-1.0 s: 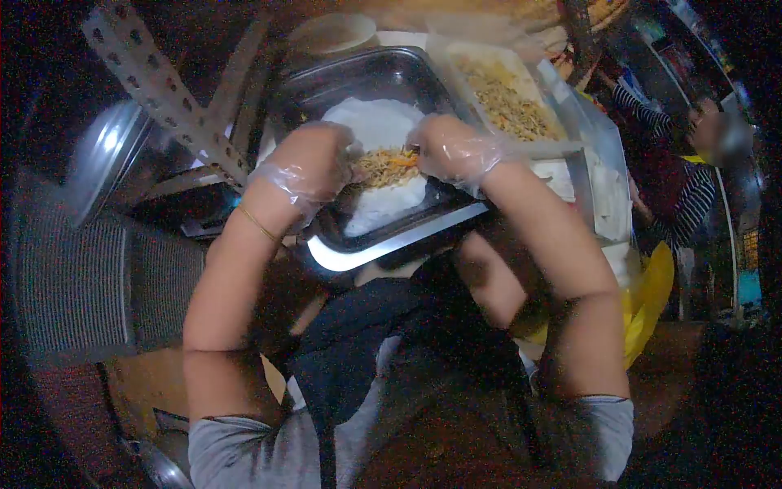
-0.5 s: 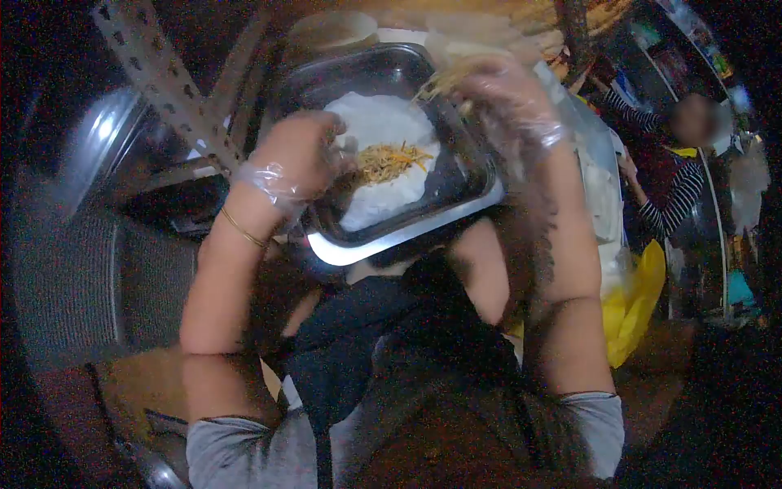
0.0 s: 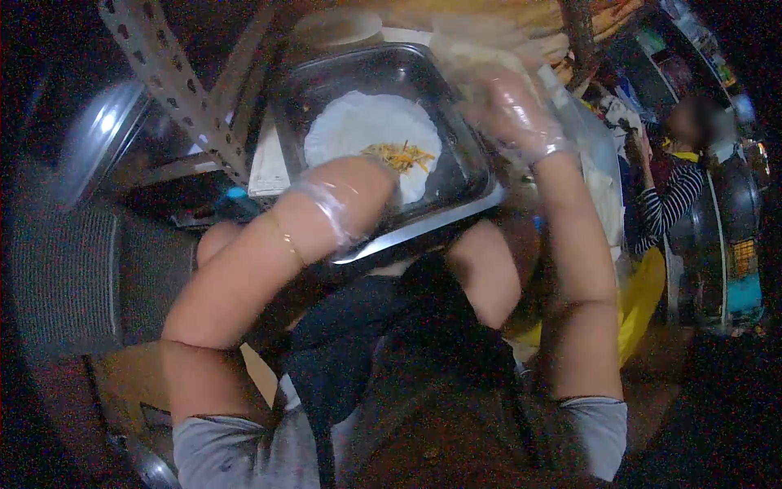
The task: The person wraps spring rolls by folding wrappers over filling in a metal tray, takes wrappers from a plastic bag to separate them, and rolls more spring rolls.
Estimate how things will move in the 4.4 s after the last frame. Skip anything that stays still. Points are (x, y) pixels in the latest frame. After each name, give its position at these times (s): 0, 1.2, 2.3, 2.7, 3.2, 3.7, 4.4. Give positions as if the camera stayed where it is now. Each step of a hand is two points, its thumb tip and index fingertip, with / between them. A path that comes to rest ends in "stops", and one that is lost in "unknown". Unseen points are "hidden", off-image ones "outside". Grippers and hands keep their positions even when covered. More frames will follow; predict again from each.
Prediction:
white spring roll wrapper: (373, 144) (370, 141) (375, 141) (389, 151) (382, 155) (378, 144) (380, 146)
left hand: (370, 195)/(372, 188) (360, 170)/(349, 161) (371, 175)/(369, 172) (369, 178)/(366, 166) (364, 186)/(359, 170) (366, 171)/(370, 166) (365, 160)/(367, 151)
right hand: (466, 107)/(458, 79) (379, 159)/(386, 155) (392, 156)/(388, 147) (405, 179)/(397, 159) (399, 188)/(397, 169) (391, 168)/(389, 155) (392, 156)/(383, 142)

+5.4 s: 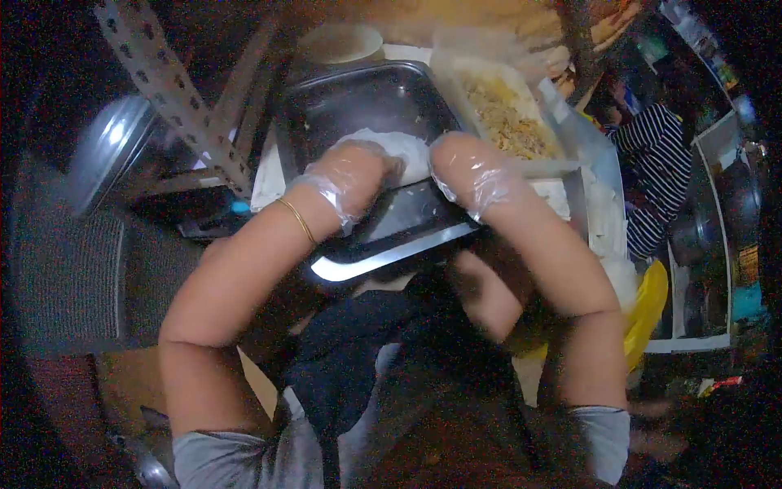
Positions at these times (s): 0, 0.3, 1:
left hand: (377, 178)/(384, 172) (394, 174)/(402, 169) (385, 183)/(407, 175)
right hand: (447, 169)/(446, 164) (428, 157)/(435, 156) (424, 173)/(426, 169)

